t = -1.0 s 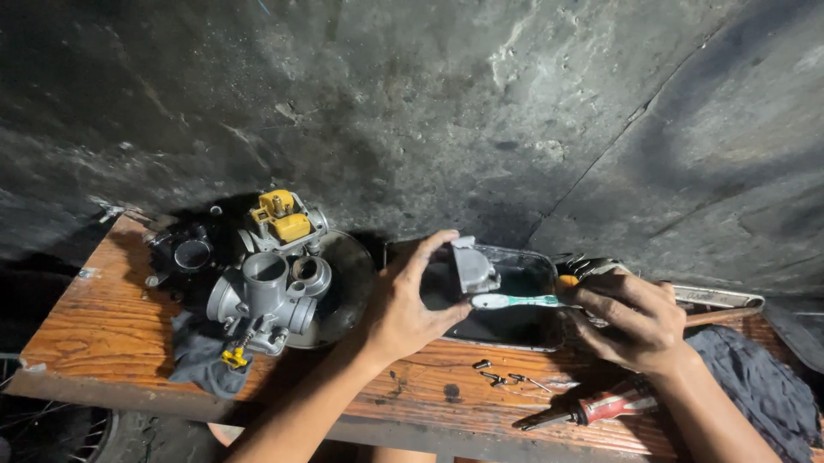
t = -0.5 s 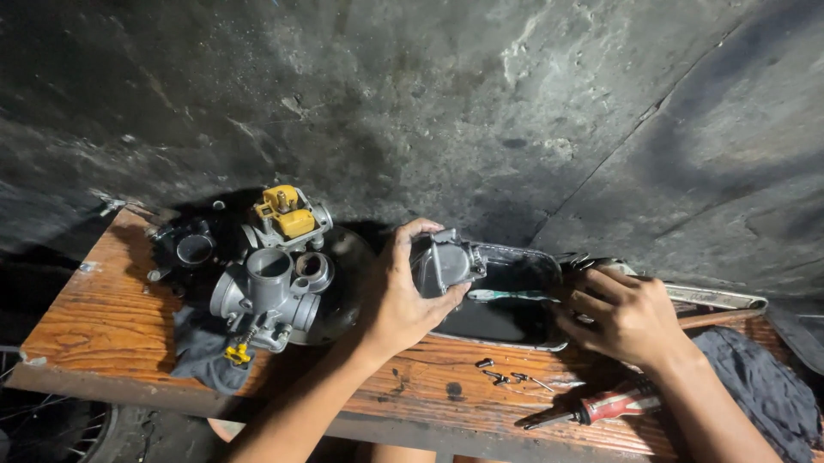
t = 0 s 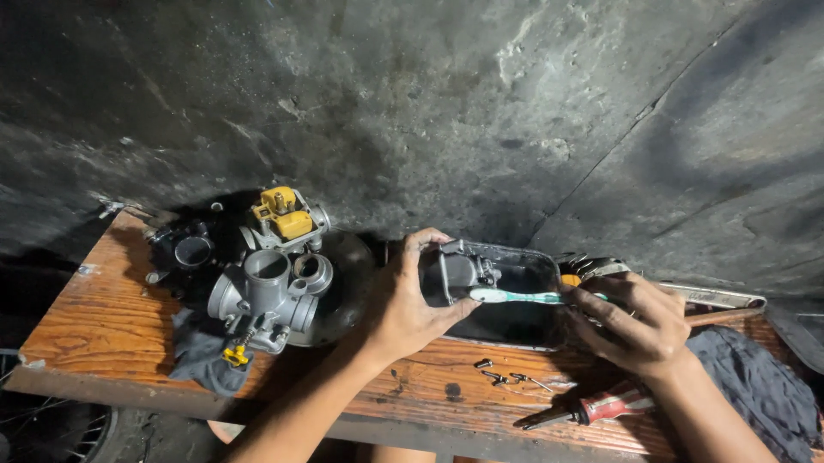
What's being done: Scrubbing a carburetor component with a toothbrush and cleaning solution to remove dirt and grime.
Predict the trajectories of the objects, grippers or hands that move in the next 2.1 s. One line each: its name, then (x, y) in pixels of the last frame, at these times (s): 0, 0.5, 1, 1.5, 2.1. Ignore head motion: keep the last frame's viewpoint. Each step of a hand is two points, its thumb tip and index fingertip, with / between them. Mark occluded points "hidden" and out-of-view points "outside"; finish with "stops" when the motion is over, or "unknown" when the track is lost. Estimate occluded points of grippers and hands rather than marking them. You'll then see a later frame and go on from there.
gray metal carburetor float bowl: (460, 271) (466, 272) (471, 272) (465, 264) (442, 260)
white and teal toothbrush: (525, 297) (532, 290) (534, 283) (539, 279) (530, 288)
left hand: (479, 302)/(443, 242) (483, 305)/(451, 243) (483, 308)/(453, 241) (479, 303)/(449, 230) (463, 278)/(424, 228)
right hand: (570, 307)/(576, 294) (573, 298)/(578, 287) (574, 292)/(575, 282) (578, 292)/(583, 278) (569, 304)/(575, 284)

